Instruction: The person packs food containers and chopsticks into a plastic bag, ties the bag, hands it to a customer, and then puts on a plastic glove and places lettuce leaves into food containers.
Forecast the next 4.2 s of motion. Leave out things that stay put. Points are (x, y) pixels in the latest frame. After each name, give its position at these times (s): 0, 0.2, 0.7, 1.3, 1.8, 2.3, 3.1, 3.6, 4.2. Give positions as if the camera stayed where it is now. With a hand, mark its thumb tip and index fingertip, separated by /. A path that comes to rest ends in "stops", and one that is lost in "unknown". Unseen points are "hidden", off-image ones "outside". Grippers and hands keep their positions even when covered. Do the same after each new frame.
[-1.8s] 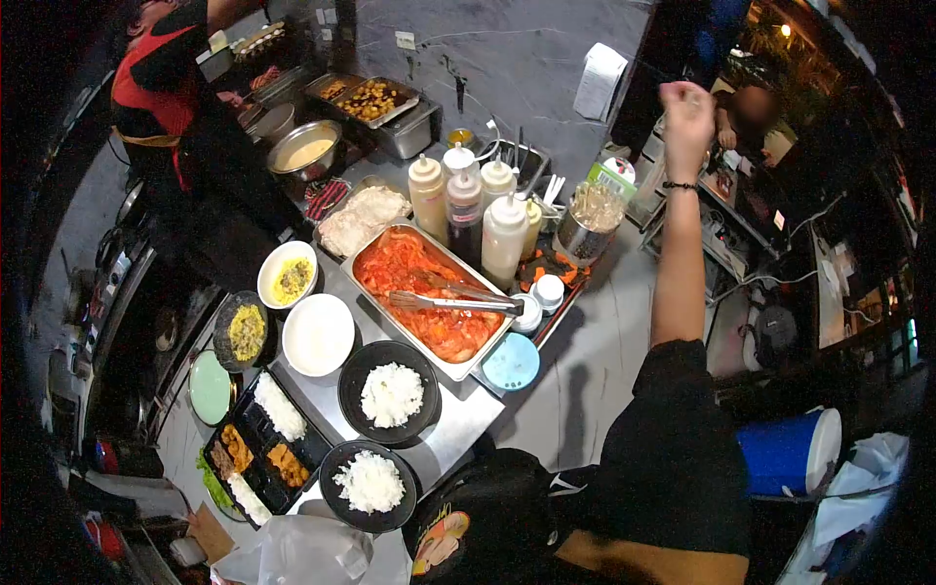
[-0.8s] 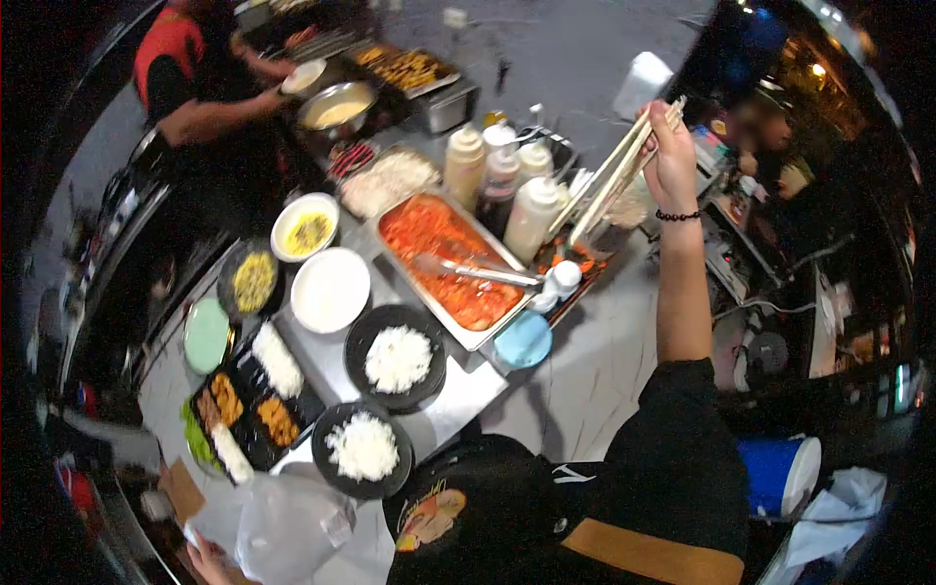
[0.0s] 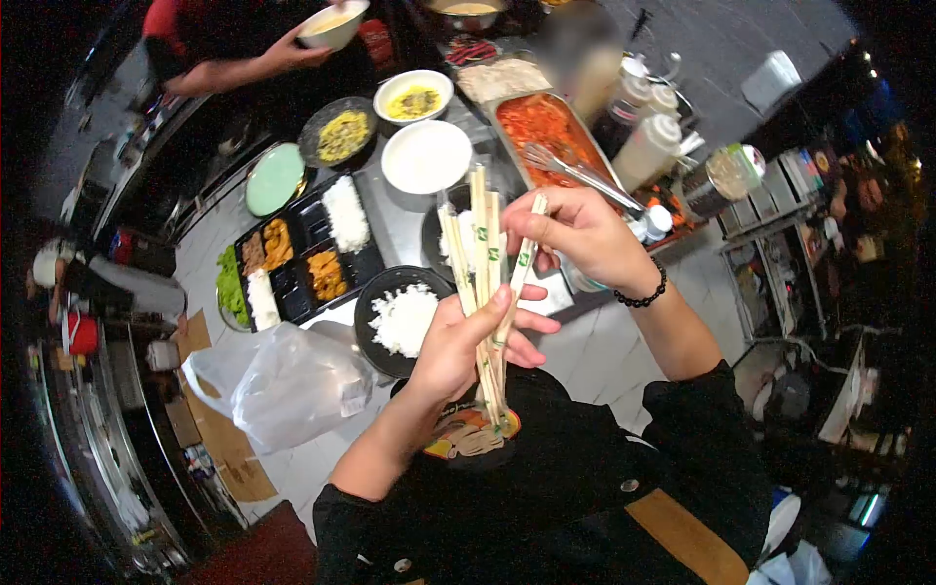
white plastic takeout bag: (285, 385) (285, 385) (285, 385) (285, 385) (270, 391) (296, 389) (318, 388) (297, 394) (304, 392)
bunch of wrapped chopsticks: (480, 285) (555, 289) (501, 240) (386, 338) (255, 376) (219, 412) hidden hidden hidden
left hand: (501, 279)/(536, 288) (571, 276)/(592, 279) (522, 241)/(523, 263) (363, 425)/(318, 355) (182, 394)/(189, 401) (214, 395)/(211, 382) (249, 385)/(242, 386) (243, 355)/(237, 361) (273, 378)/(265, 362)
right hand: (518, 212)/(508, 231) (601, 221)/(602, 242) (755, 126)/(759, 135) (408, 299)/(382, 309) (254, 390)/(266, 369) (212, 385)/(216, 373) (277, 394)/(281, 396) (242, 402)/(238, 396) (224, 392)/(223, 381)

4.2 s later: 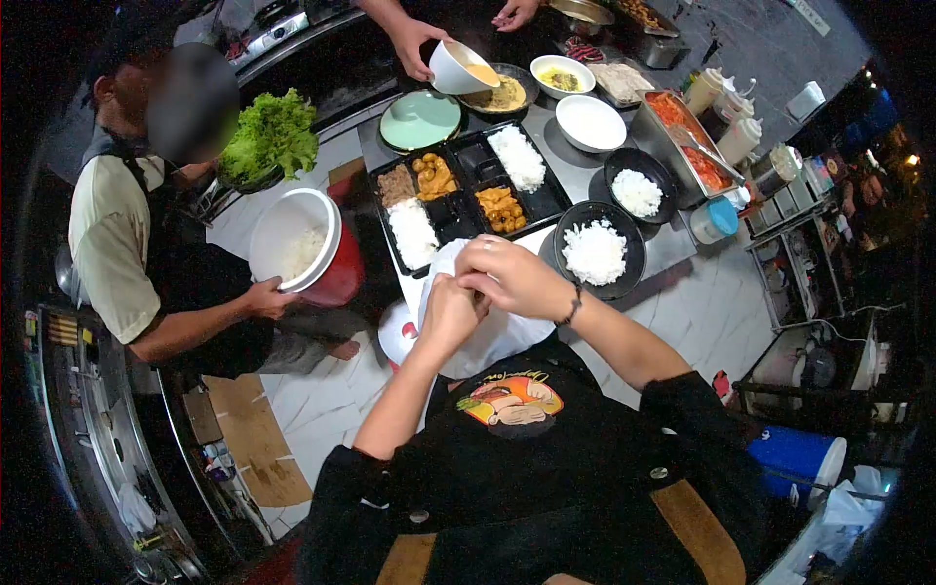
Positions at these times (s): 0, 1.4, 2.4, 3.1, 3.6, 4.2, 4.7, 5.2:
white plastic takeout bag: (486, 325) (473, 325) (471, 309) (512, 332) (853, 327) (860, 241) (869, 210) (874, 197)
left hand: (482, 292)/(480, 271) (466, 239)/(487, 253) (440, 261)/(438, 256) (409, 379)/(412, 372) (783, 313)/(776, 301) (837, 226)/(839, 239) (847, 202)/(848, 211) (853, 196)/(854, 205)
right hand: (468, 283)/(466, 269) (471, 300)/(470, 268) (512, 323)/(524, 313) (580, 333)/(577, 318) (868, 322)/(870, 310) (866, 245)/(867, 246) (874, 213)/(876, 212) (878, 206)/(879, 205)

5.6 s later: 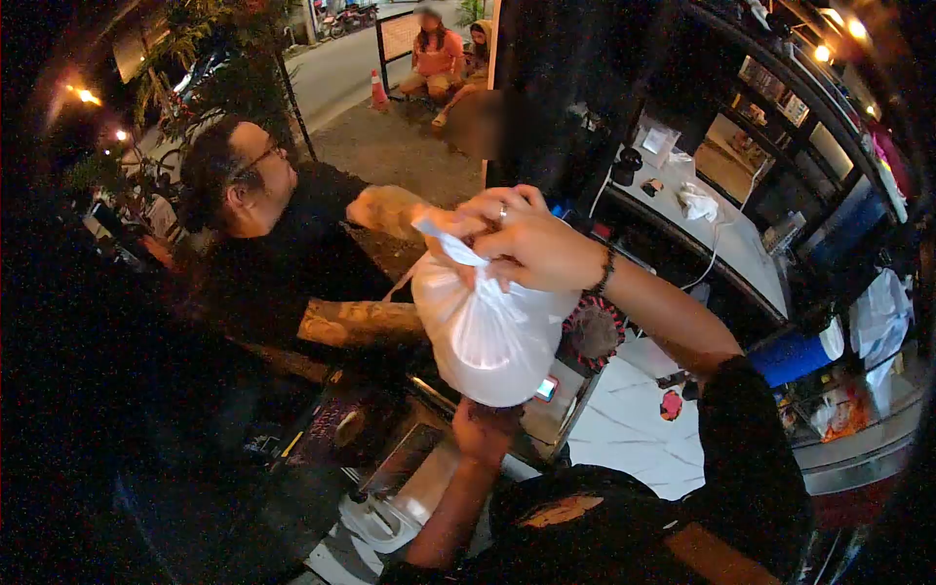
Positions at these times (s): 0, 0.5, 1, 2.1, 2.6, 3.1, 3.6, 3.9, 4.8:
white plastic takeout bag: (490, 314) (490, 201) hidden hidden hidden hidden hidden hidden hidden
small black handheld device: hidden hidden (674, 426) (753, 262) (871, 424) hidden hidden hidden hidden
left hand: (469, 383)/(493, 364) (489, 390)/(507, 388) (671, 426)/(658, 416) (754, 256)/(751, 271) (868, 423)/(877, 421) unknown
right hand: (494, 267)/(484, 256) (562, 286)/(554, 246) (699, 420)/(690, 421) (701, 421)/(699, 425) (698, 497)/(694, 500) (667, 576)/(659, 580) (660, 578)/(652, 576) outside outside

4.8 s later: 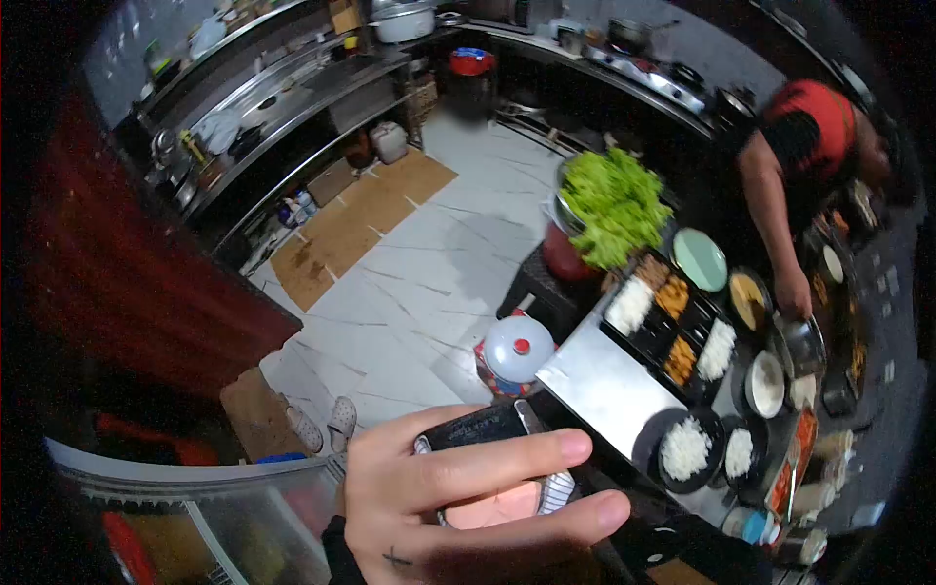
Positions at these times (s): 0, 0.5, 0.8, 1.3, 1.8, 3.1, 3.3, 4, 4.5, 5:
small black handheld device: (490, 461) (230, 182) (294, 232) (322, 228) (369, 311) hidden hidden hidden hidden hidden
left hand: (579, 525)/(581, 506) (235, 189)/(240, 178) (300, 227)/(303, 222) (324, 234)/(335, 233) (362, 320)/(394, 321) outside/(653, 584) (605, 554)/(609, 543) (521, 506)/(520, 497) (531, 393)/(529, 387) (621, 438)/(608, 444)
right hand: (640, 484)/(641, 487) (538, 415)/(543, 420) (461, 302)/(466, 302) (343, 263)/(347, 266) (373, 322)/(383, 328) unknown

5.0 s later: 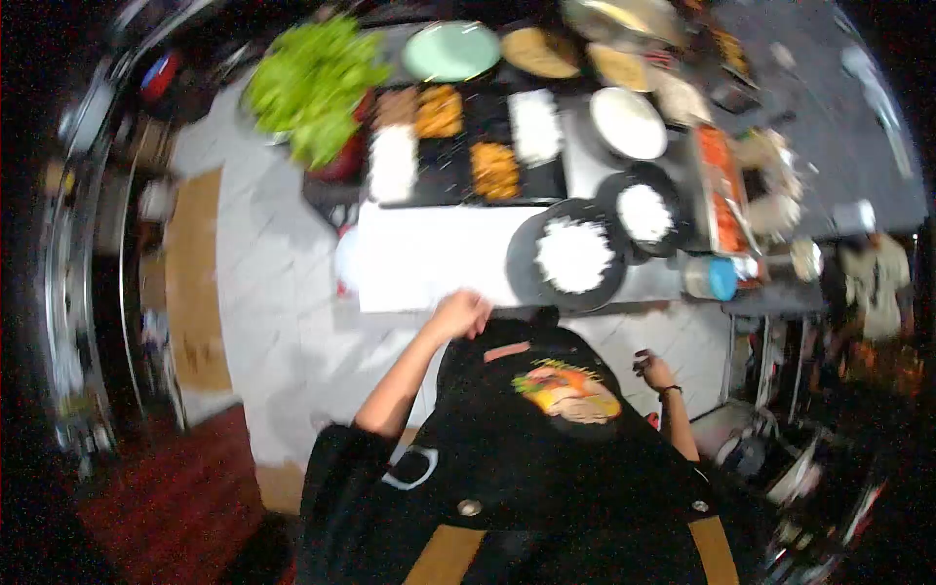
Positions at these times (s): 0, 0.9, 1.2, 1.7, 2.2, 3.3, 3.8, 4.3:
metal tongs: (736, 212) (738, 209) (727, 212) (733, 223) (738, 233) stops
left hand: (490, 300)/(484, 313) (538, 274)/(528, 267) (556, 346)/(545, 341) (513, 379)/(509, 374) (537, 362)/(529, 361) (567, 303)/(547, 280) (558, 302)/(539, 279) (533, 272)/(519, 264)
right hand: (640, 363)/(635, 355) (759, 254)/(763, 250) (755, 245)/(759, 241) (759, 253)/(765, 244) (756, 266)/(757, 254) (671, 245)/(664, 252) (677, 249)/(668, 260) (659, 284)/(650, 282)

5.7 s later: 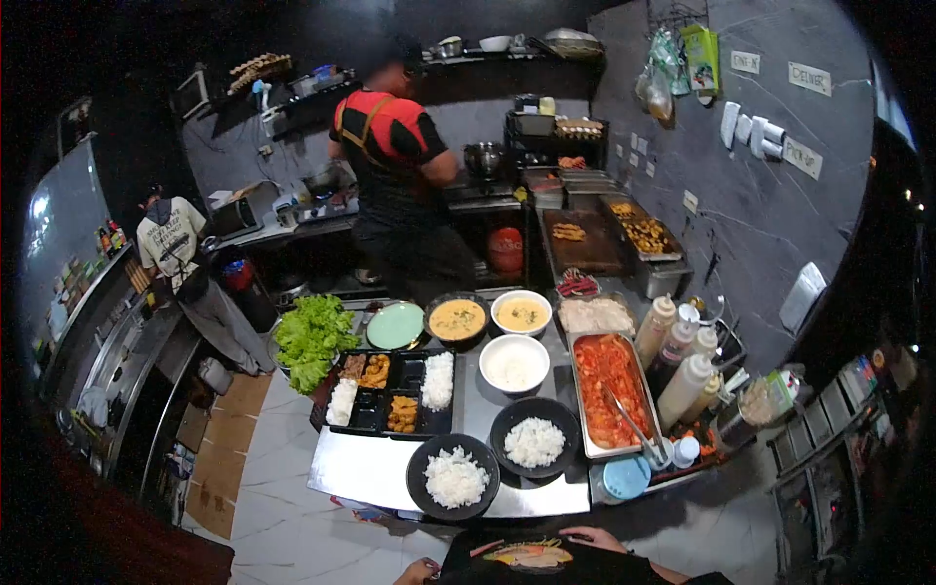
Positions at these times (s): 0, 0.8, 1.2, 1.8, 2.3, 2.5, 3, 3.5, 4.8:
left hand: (437, 566)/(437, 561) outside (351, 576)/(350, 574) (359, 575)/(358, 573) (353, 572)/(354, 571) (357, 575)/(359, 576) stops
right hand: (568, 537)/(560, 529) (460, 576)/(458, 568) (510, 569)/(517, 566) outside/(531, 584) outside outside outside stops

